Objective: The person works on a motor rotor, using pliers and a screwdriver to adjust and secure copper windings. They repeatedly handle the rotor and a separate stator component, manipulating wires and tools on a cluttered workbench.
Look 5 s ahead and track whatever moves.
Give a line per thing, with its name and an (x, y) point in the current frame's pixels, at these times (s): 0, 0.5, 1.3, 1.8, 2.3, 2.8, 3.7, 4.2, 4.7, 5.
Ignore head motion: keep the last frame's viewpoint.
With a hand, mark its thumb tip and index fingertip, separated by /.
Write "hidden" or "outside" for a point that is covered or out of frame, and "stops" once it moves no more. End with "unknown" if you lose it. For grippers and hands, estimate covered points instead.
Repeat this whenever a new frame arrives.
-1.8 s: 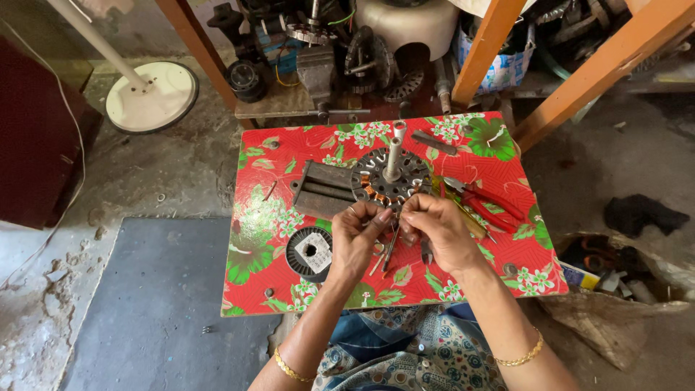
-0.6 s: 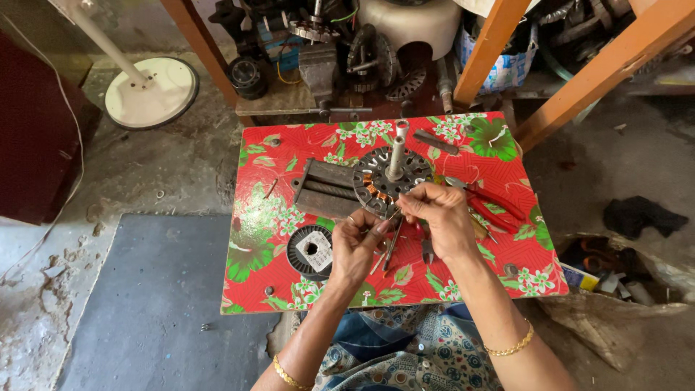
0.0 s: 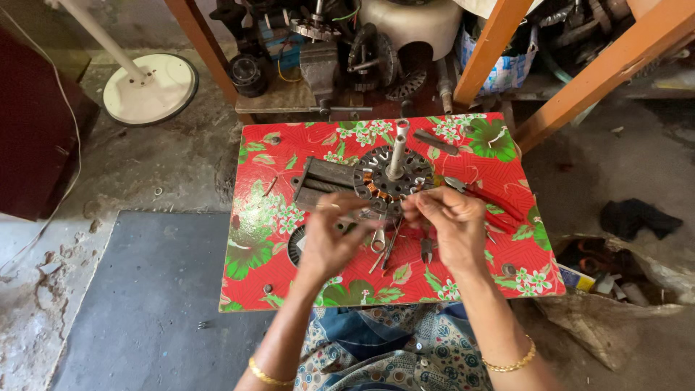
black spool of copper wire: (305, 248) (312, 243) (306, 229) stops
left hand: (377, 227)/(365, 210) (339, 250)/(320, 207) (335, 179)/(324, 174) (354, 168)/(336, 164) (350, 168)/(346, 162) (356, 172)/(349, 164) (356, 172)/(349, 176) stops
right hand: (419, 199)/(414, 199) (408, 223)/(419, 244) (387, 224)/(403, 215) (395, 221)/(402, 220) (407, 229)/(416, 216) (391, 229)/(394, 224) (367, 256)/(362, 248) (460, 219)/(466, 208) (409, 219)/(412, 221) (386, 236)/(385, 241)

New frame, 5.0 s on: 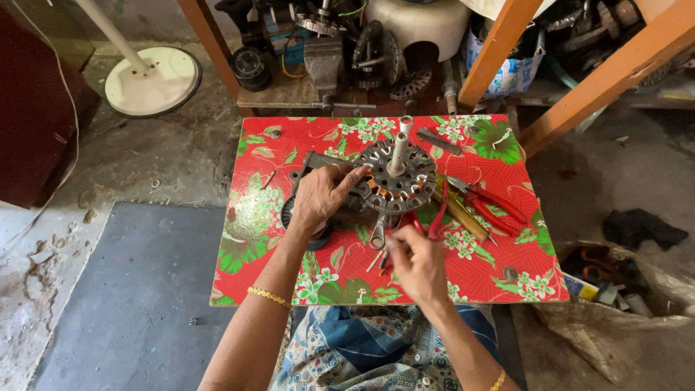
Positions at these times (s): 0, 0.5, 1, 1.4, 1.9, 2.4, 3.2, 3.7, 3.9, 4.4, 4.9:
right hand: (388, 237)/(387, 242) (459, 226)/(461, 230) (410, 219)/(415, 218) (411, 223)/(409, 232) (365, 237)/(372, 247) (443, 236)/(453, 233) (396, 222)/(411, 217) (406, 218)/(408, 219) (410, 220)/(414, 217) (408, 240)/(406, 242) (480, 228)/(480, 227)

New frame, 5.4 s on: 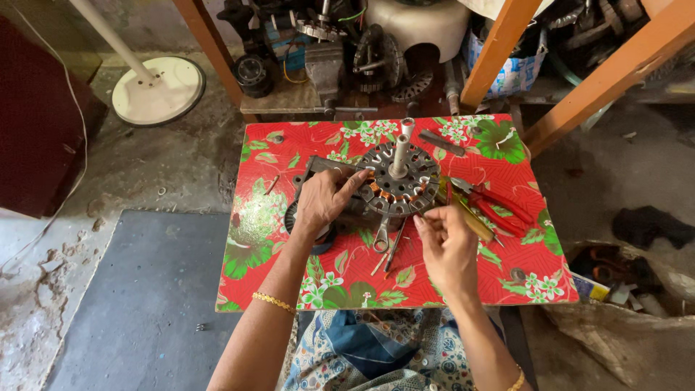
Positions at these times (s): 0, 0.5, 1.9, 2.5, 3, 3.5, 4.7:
left hand: (363, 173)/(357, 177) (364, 172)/(356, 178) (369, 184)/(352, 195) (366, 182)/(353, 186) stops
right hand: (418, 217)/(426, 217) (381, 253)/(381, 251) (418, 203)/(415, 208) (448, 196)/(457, 181) (419, 233)/(422, 236) (484, 179)/(485, 187) (423, 196)/(428, 207)

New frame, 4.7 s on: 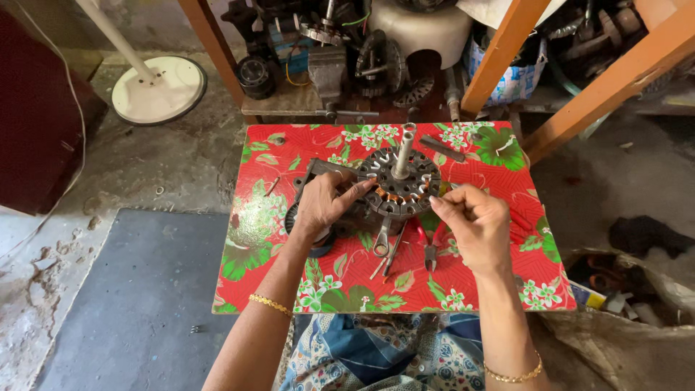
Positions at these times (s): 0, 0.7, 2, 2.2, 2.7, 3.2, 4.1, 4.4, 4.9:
right hand: (428, 201)/(432, 211) (452, 207)/(464, 194) (422, 233)/(424, 242) (433, 222)/(436, 233) (418, 225)/(422, 227) (428, 213)/(427, 226) (398, 227)/(399, 234) (406, 231)/(407, 237) (483, 206)/(493, 196)

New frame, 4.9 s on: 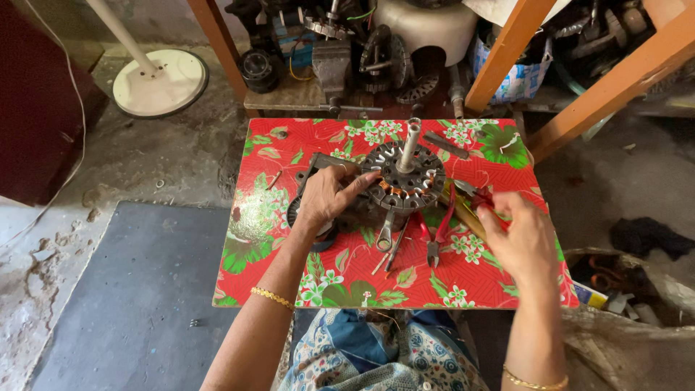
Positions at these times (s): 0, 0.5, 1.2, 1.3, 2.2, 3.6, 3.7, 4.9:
black spool of copper wire: (312, 225) (313, 219) (357, 224) (362, 227) (369, 236) (398, 282) (387, 265) (365, 277)
left hand: (369, 176)/(358, 183) (345, 237)/(326, 185) (326, 226)/(328, 182) (323, 220)/(333, 187) (354, 260)/(331, 204) (366, 275)/(378, 216) (351, 264)/(365, 206) (328, 268)/(362, 228)
right hand: (486, 206)/(495, 196) (446, 222)/(451, 224) (345, 274)/(366, 214) (351, 253)/(349, 238) (391, 293)/(384, 290) (429, 234)/(429, 232) (412, 242)/(416, 236) (395, 249)/(396, 242)

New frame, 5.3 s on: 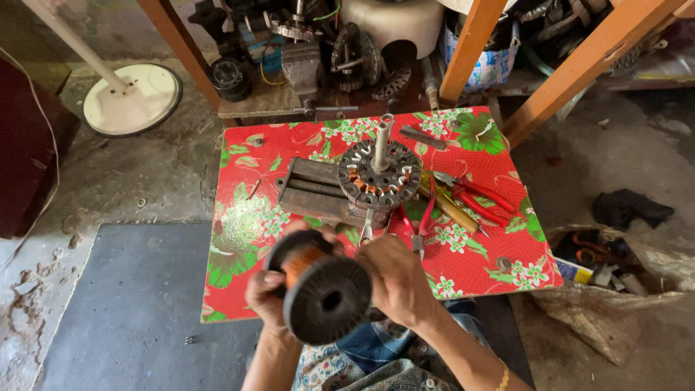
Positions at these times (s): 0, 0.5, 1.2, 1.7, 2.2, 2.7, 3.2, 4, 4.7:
black spool of copper wire: (314, 282) (330, 213) (319, 228) (320, 258) (294, 247) stops
left hand: (275, 277)/(307, 225) (345, 224)/(304, 197) (337, 229)/(298, 201) (321, 243)/(311, 238) (306, 198)/(286, 180) (354, 158)/(360, 168) (344, 162)/(354, 165) stops
right hand: (360, 261)/(363, 259) (368, 226)/(369, 218) (371, 225)/(362, 222) (364, 229)/(367, 224) (389, 232)/(391, 227) (392, 241)/(395, 238) (416, 223)/(413, 228) (396, 203)/(399, 209) (390, 225)/(404, 224)

